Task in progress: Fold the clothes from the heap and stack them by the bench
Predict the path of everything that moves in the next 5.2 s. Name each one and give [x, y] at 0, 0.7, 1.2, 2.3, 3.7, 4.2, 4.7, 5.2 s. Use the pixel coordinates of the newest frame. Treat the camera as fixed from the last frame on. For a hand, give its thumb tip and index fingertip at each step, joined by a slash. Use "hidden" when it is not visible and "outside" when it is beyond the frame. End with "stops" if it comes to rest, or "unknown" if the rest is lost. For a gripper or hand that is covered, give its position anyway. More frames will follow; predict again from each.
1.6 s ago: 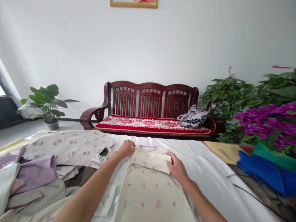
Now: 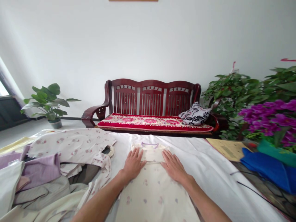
cream top with purple collar: [152, 180] [153, 185] [152, 187] [153, 186] [153, 174] [151, 156] [152, 158] [152, 159]
left hand: [145, 161]/[143, 150] [122, 180]/[131, 177] [113, 199]/[126, 193] [120, 198]/[128, 199] [126, 176]/[130, 176] [131, 148]/[131, 152] [133, 151]/[132, 144] [125, 167]/[129, 163]
right hand: [162, 161]/[162, 151] [183, 171]/[178, 168] [187, 185]/[176, 179] [184, 182]/[175, 181] [175, 173]/[172, 174] [175, 154]/[173, 155] [176, 155]/[175, 148] [182, 169]/[177, 161]

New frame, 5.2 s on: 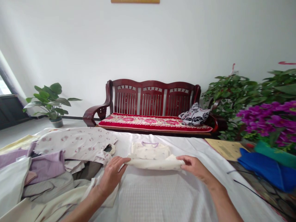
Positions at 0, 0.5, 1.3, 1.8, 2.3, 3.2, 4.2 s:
cream top with purple collar: [153, 157] [153, 156] [152, 153] [151, 153] [150, 153] [158, 150] [161, 152]
left hand: [127, 164]/[130, 161] [130, 151]/[129, 153] [145, 149]/[147, 144] [141, 150]/[140, 144] [136, 148]/[134, 148] [163, 140]/[160, 139] [158, 148]/[156, 150]
right hand: [181, 167]/[176, 159] [178, 156]/[179, 156] [161, 148]/[159, 142] [160, 154]/[162, 147] [151, 159]/[151, 150] [163, 155]/[161, 147] [170, 156]/[172, 147]

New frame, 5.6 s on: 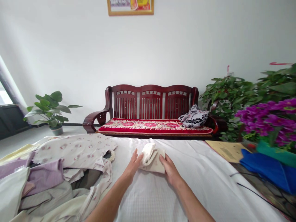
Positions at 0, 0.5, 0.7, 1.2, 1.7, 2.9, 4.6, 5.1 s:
cream top with purple collar: [153, 158] [149, 159] [148, 155] [146, 162] [137, 162] [202, 151] [203, 153] [203, 153]
left hand: [142, 153]/[136, 150] [141, 155]/[142, 151] [132, 154]/[132, 151] [137, 162]/[139, 157] [135, 159]/[138, 159] [154, 183]/[158, 177] [148, 189]/[156, 187] [98, 173]/[98, 166]
right hand: [159, 154]/[157, 151] [154, 156]/[152, 150] [163, 153]/[161, 146] [157, 155]/[157, 146] [146, 172]/[138, 165] [209, 147]/[211, 144] [201, 165]/[198, 160] [168, 177]/[166, 170]

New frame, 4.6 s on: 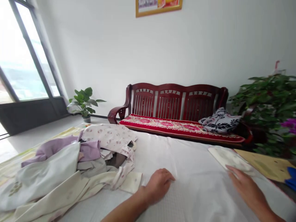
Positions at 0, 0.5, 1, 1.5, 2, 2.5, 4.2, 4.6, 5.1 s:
white printed top with pink collar: [110, 138] [110, 138] [110, 137] [143, 165] [145, 162] [162, 167] [178, 171] [172, 187] [169, 184]
left hand: [168, 182]/[176, 181] [124, 158]/[124, 152] [120, 148]/[119, 151] [174, 185]/[176, 184] [164, 184]/[170, 176] [151, 174]/[154, 164] [143, 105]/[140, 106] [150, 139]/[151, 133] [149, 167]/[151, 158]
right hand: [228, 173]/[224, 167] [187, 177]/[184, 170] [187, 178]/[184, 171] [172, 187]/[171, 167] [169, 188]/[168, 167] [195, 169]/[195, 160] unknown

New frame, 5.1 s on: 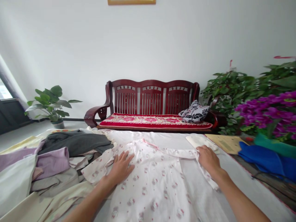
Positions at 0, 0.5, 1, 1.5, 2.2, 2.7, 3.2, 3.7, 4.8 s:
white printed top with pink collar: [152, 179] [150, 177] [149, 168] [147, 174] [149, 178] [155, 177] [153, 173] [153, 174] [152, 177]
cream long-sleeved garment: [42, 205] [42, 205] [42, 205] [42, 205] [30, 216] [49, 203] stops
left hand: [132, 166]/[134, 156] [121, 149]/[124, 145] [115, 139]/[118, 137] [123, 166]/[127, 161] [95, 193]/[104, 186] [155, 210]/[161, 187] [152, 214]/[161, 190] [150, 199]/[156, 182] unknown
right hand: [201, 154]/[194, 151] [169, 150]/[169, 153] [170, 135]/[171, 137] [161, 163]/[159, 154] [169, 164]/[165, 159] [196, 162]/[194, 160] unknown

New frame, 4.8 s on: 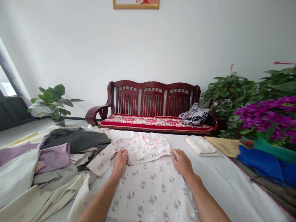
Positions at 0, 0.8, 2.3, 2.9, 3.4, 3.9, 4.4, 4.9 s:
right hand: [174, 157]/[169, 152] [176, 160]/[167, 156] [172, 151]/[165, 145] [167, 154]/[164, 147] [168, 154]/[168, 147] [158, 152]/[157, 145] [168, 152]/[169, 145] [169, 149]/[168, 147]

